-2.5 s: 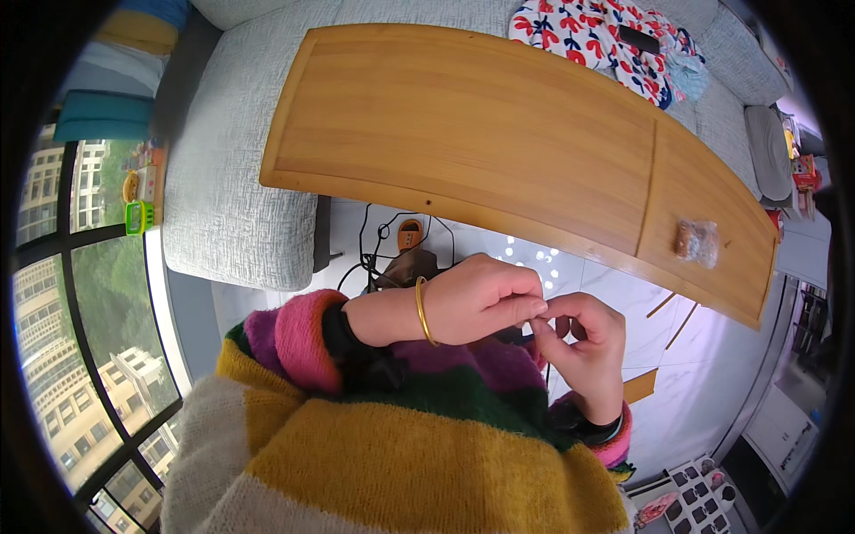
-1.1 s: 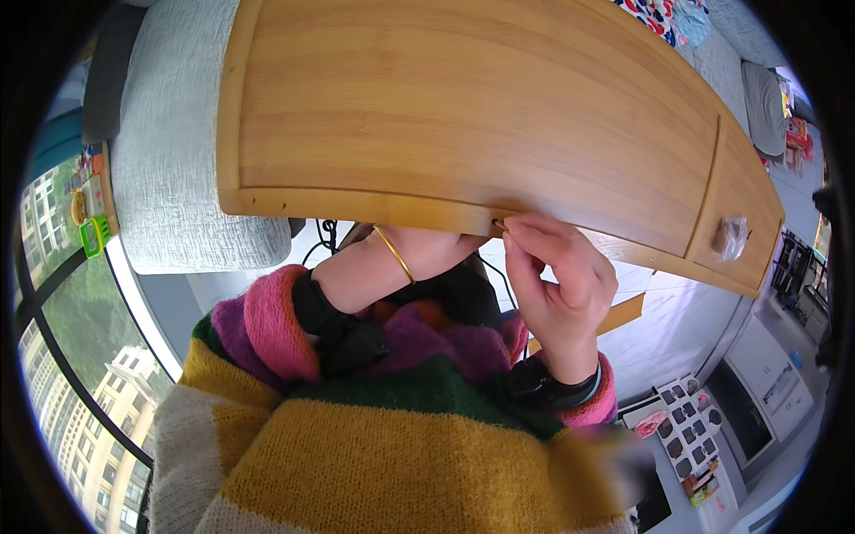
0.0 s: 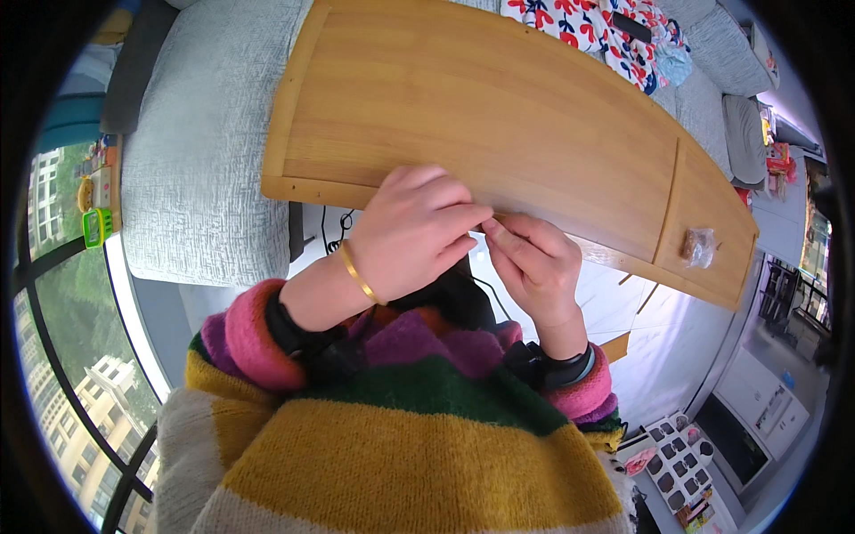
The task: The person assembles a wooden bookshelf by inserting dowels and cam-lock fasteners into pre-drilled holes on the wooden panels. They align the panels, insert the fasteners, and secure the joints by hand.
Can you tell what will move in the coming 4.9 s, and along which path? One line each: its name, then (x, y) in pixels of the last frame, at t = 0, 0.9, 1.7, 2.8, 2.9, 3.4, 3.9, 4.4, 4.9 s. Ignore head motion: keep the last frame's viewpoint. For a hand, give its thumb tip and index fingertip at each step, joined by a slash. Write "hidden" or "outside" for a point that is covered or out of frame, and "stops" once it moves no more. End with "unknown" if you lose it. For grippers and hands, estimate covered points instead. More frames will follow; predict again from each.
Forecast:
silver hex key: hidden (503, 283) (517, 247) (482, 199) (483, 197) (478, 200) (483, 199) (499, 234) (447, 203)
left hand: (467, 237)/(480, 216) (495, 296)/(482, 289) (505, 266)/(484, 259) (469, 203)/(460, 200) (469, 202)/(461, 199) (472, 202)/(464, 198) (476, 201)/(464, 201) (475, 206)/(467, 201) (439, 189)/(443, 169)
right hand: (494, 238)/(490, 223) (505, 293)/(496, 228) (521, 253)/(517, 244) (497, 202)/(504, 198) (497, 202)/(504, 198) (495, 203)/(498, 198) (498, 196)/(503, 192) (490, 209)/(494, 201) (477, 212)/(503, 205)

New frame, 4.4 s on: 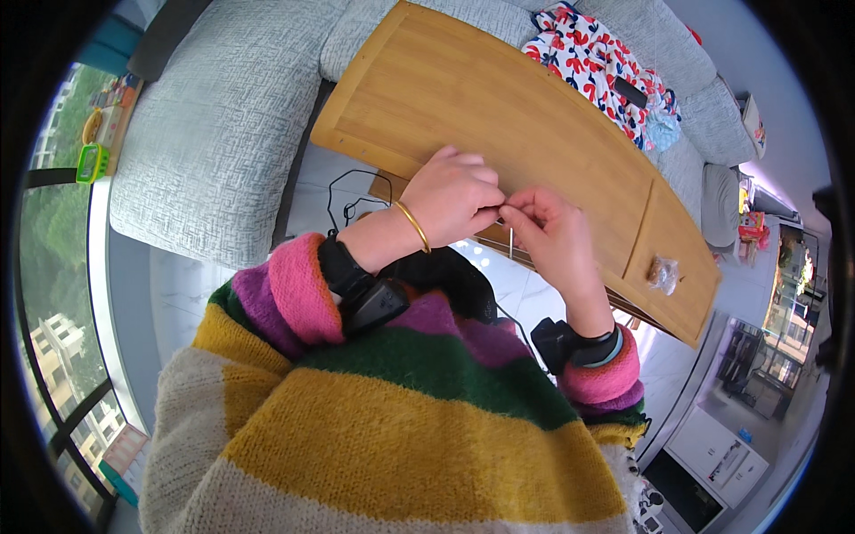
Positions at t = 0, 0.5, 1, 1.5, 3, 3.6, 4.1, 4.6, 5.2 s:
silver hex key: (510, 240) (473, 206) (490, 178) (504, 195) hidden (495, 208) (519, 188) (517, 199) (515, 213)
left hand: (493, 215)/(487, 209) (467, 194)/(474, 178) (472, 208)/(475, 195) (445, 197)/(430, 168) (442, 186)/(438, 163) stops
right hand: (507, 217)/(511, 212) (498, 217)/(518, 216) (494, 184)/(483, 150) (528, 191)/(534, 181) (476, 154)/(490, 152) (489, 236)/(501, 229) (541, 173)/(550, 176) (472, 188)/(486, 183) (516, 240)/(530, 242)

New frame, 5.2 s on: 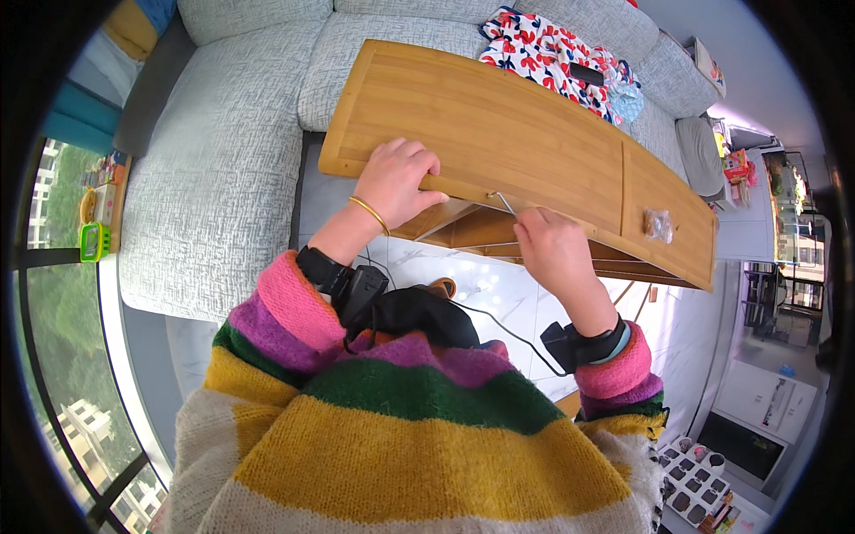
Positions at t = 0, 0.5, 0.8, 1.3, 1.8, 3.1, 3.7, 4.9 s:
silver hex key: (506, 203) (480, 209) (487, 211) (487, 211) (487, 211) (508, 216) (500, 165) (509, 214)
wooden shelf board: (434, 220) (434, 220) (434, 220) (448, 209) (446, 212) (428, 223) stops
left hand: (439, 195)/(427, 174) (438, 196)/(430, 173) (435, 199)/(427, 178) (419, 184)/(418, 166) (463, 224)/(453, 203) (492, 204)/(485, 193) stops
right hand: (514, 226)/(527, 225) (469, 221)/(494, 199) (477, 242)/(497, 226) (442, 197)/(448, 196) (439, 206)/(444, 206) (520, 212)/(506, 201) (494, 169)/(498, 148) (517, 212)/(512, 193)

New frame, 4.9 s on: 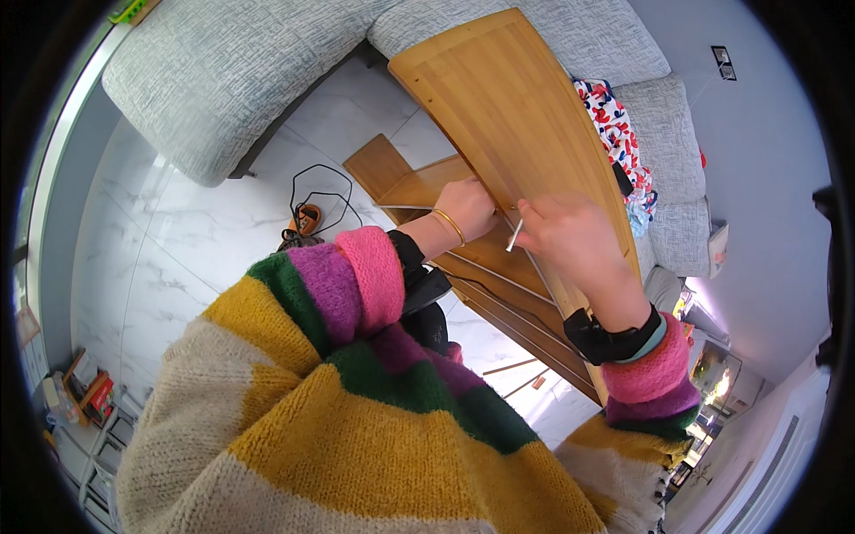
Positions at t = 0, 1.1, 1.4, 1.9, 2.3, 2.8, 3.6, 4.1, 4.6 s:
silver hex key: (514, 235) (503, 235) (501, 235) (519, 208) (533, 188) (528, 202) (510, 234) (525, 187) (522, 198)
right hand: (522, 239)/(531, 220) (516, 214)/(531, 211) (508, 210)/(505, 211) (505, 229)/(526, 218) (521, 179)/(528, 202) (534, 210)/(540, 187) (513, 242)/(516, 209) (517, 185)/(529, 198) (525, 208)/(537, 190)

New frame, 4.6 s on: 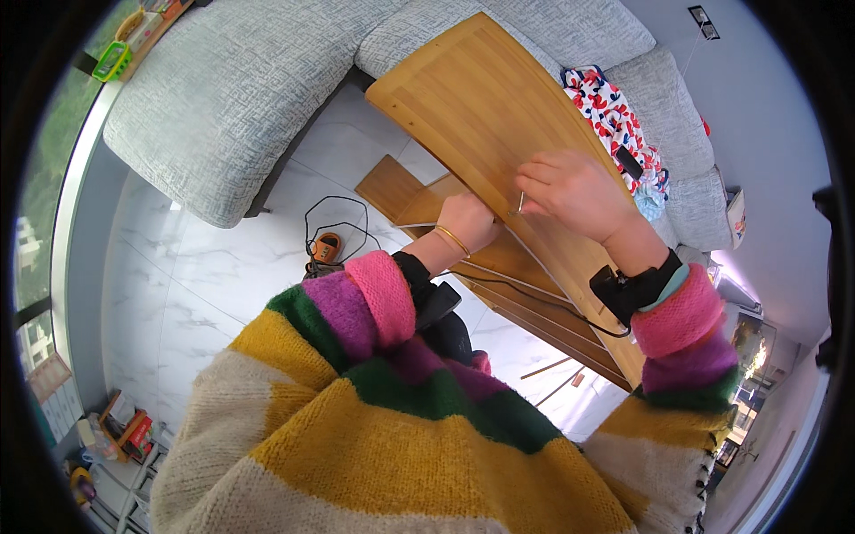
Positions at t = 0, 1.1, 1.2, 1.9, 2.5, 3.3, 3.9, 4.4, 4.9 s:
silver hex key: (521, 202) (524, 243) (525, 244) hidden hidden (529, 201) (526, 212) hidden hidden
wooden shelf board: (427, 206) (428, 203) (427, 202) (425, 203) (428, 206) (426, 201) (430, 201) (440, 201) (509, 226)
left hand: (496, 213)/(498, 206) (497, 221)/(500, 209) (498, 222)/(500, 210) (501, 223)/(498, 212) (502, 210)/(497, 207) (507, 219)/(509, 206) (506, 215)/(518, 196) (472, 240)/(481, 211) (470, 197)/(506, 200)
right hand: (526, 211)/(535, 191) (533, 238)/(538, 229) (534, 238)/(539, 230) (492, 217)/(527, 218) (487, 176)/(524, 198) (520, 168)/(531, 211) (519, 184)/(519, 216) (516, 202)/(519, 214) (542, 322)/(534, 312)

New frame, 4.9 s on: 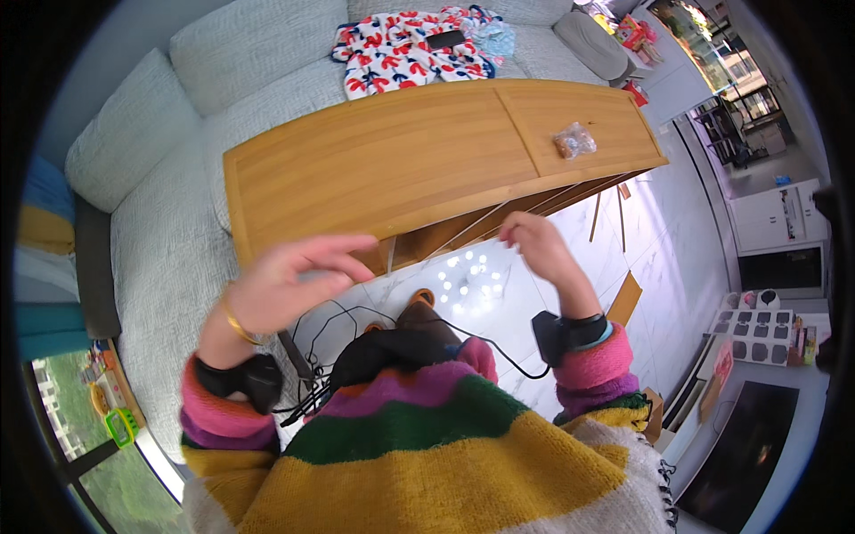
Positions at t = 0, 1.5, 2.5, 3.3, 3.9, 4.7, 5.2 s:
silver hex key: hidden hidden hidden (391, 120) (379, 135) (421, 109) (401, 119)
brass screw: hidden hidden (372, 101) (357, 120) stops
left hand: (340, 282)/(363, 245) (353, 142)/(366, 142) (353, 141)/(369, 137) (357, 142)/(368, 138) (354, 145)/(371, 138) (361, 141)/(369, 142) (361, 139)/(371, 140)
right hand: (513, 234)/(501, 235) (484, 84)/(480, 81) (383, 103)/(383, 92) (373, 127)/(365, 114) (374, 132)/(361, 119) (432, 110)/(426, 112) (399, 131)/(398, 130)

